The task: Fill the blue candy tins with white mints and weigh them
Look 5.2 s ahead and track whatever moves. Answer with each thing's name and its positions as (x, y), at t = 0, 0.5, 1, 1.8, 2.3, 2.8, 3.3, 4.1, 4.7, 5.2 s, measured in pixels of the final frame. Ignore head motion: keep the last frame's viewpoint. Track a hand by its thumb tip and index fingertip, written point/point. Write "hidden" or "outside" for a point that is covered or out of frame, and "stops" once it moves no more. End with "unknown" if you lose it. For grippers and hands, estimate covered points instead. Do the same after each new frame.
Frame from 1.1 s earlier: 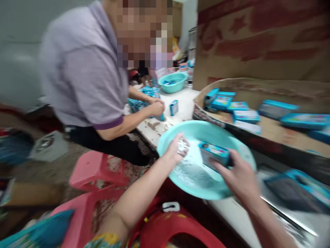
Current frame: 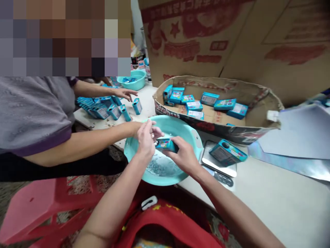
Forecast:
blue candy tin: (166, 145) (178, 143) (179, 140) (166, 145) (163, 144) (164, 144) (168, 143) (179, 137) (176, 143) (165, 147)
left hand: (152, 119)/(154, 123) (155, 153)/(153, 154) (181, 169)/(176, 166) (150, 127)/(148, 135) (151, 120)/(151, 129) (151, 118)/(155, 124) (150, 117)/(152, 120) (158, 175)/(159, 175) (150, 136)/(150, 141) (153, 121)/(153, 130)
right hand: (164, 150)/(165, 142) (177, 147)/(180, 142) (178, 145)/(181, 138) (166, 151)/(169, 144) (160, 151)/(164, 145) (162, 149)/(163, 141) (167, 147)/(170, 139) (178, 139)/(182, 134) (174, 146)/(177, 141) (163, 151)/(165, 145)

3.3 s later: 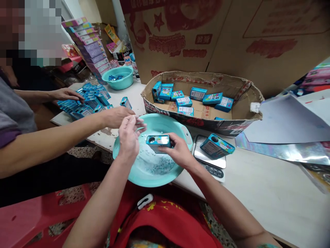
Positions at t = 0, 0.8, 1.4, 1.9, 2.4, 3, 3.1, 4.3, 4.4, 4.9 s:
blue candy tin: (159, 142) (170, 134) (167, 141) (155, 146) (161, 145) (280, 174) (274, 176) (261, 180) stops
blue candy tin: (217, 147) (217, 147) (217, 147) (217, 147) (217, 147) (217, 147) (217, 147) (193, 140) (182, 137) (175, 138)
left hand: (137, 117)/(139, 119) (151, 176)/(152, 175) (139, 136)/(140, 141) (140, 121)/(141, 131) (138, 124)/(141, 131) (165, 141)/(164, 135) (177, 136)/(175, 131) (165, 120)/(176, 122) (156, 123)/(167, 123) (156, 130)/(157, 127)
right hand: (158, 147)/(160, 138) (168, 138)/(172, 132) (165, 144)/(167, 139) (154, 151)/(155, 144) (160, 151)/(162, 143) (278, 176)/(287, 174) (273, 178)/(283, 177) (195, 142)/(195, 132) (184, 142)/(183, 131) (170, 142)/(170, 133)

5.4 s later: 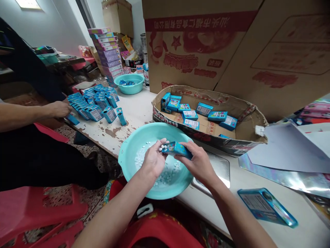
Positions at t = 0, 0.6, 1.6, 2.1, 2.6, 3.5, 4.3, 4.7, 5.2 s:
blue candy tin: (266, 207) (266, 207) (266, 207) (224, 168) (217, 165) (218, 165) (173, 150) (171, 150) (177, 149)
blue candy tin: (176, 149) (173, 152) (143, 132) (130, 124) stops
right hand: (176, 156)/(177, 147) (173, 158)/(174, 149) (278, 208)/(317, 208) (225, 170)/(231, 165) (257, 193)/(259, 189) (226, 171)/(232, 162) (175, 155)/(177, 147) (173, 155)/(174, 147) (179, 152)/(183, 145)

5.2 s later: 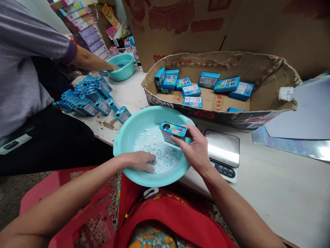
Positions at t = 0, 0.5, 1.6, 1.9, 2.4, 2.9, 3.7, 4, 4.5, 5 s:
blue candy tin: (173, 134) (175, 133) (161, 143) (207, 142) (227, 143) (227, 143) (228, 143) (209, 133) (165, 133) (170, 132)
left hand: (155, 170)/(155, 164) (148, 167)/(152, 165) (154, 137)/(155, 137) (145, 146)/(146, 141) (136, 149)/(139, 145) (144, 150)/(144, 143) (146, 150)/(145, 146) (144, 129)/(154, 129) (144, 130)/(150, 129) (156, 136)/(155, 130)
right hand: (173, 138)/(177, 130) (174, 137)/(178, 128) (161, 149)/(163, 140) (208, 150)/(214, 134) (245, 152)/(257, 138) (285, 173)/(292, 169) (232, 153)/(243, 142) (212, 139)/(215, 124) (167, 139)/(165, 128) (170, 139)/(169, 129)

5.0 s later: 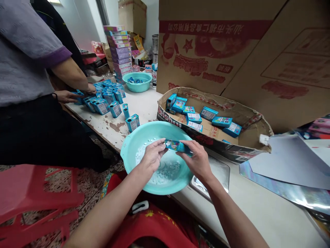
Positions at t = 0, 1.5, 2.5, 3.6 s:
blue candy tin: (177, 146) (225, 169) (199, 148) (171, 151)
left hand: (166, 146)/(166, 140) (156, 160)/(154, 155) (167, 141)/(170, 143) (159, 145)/(161, 148)
right hand: (178, 152)/(179, 142) (265, 193)/(262, 188) (206, 157)/(211, 148) (169, 154)/(174, 146)

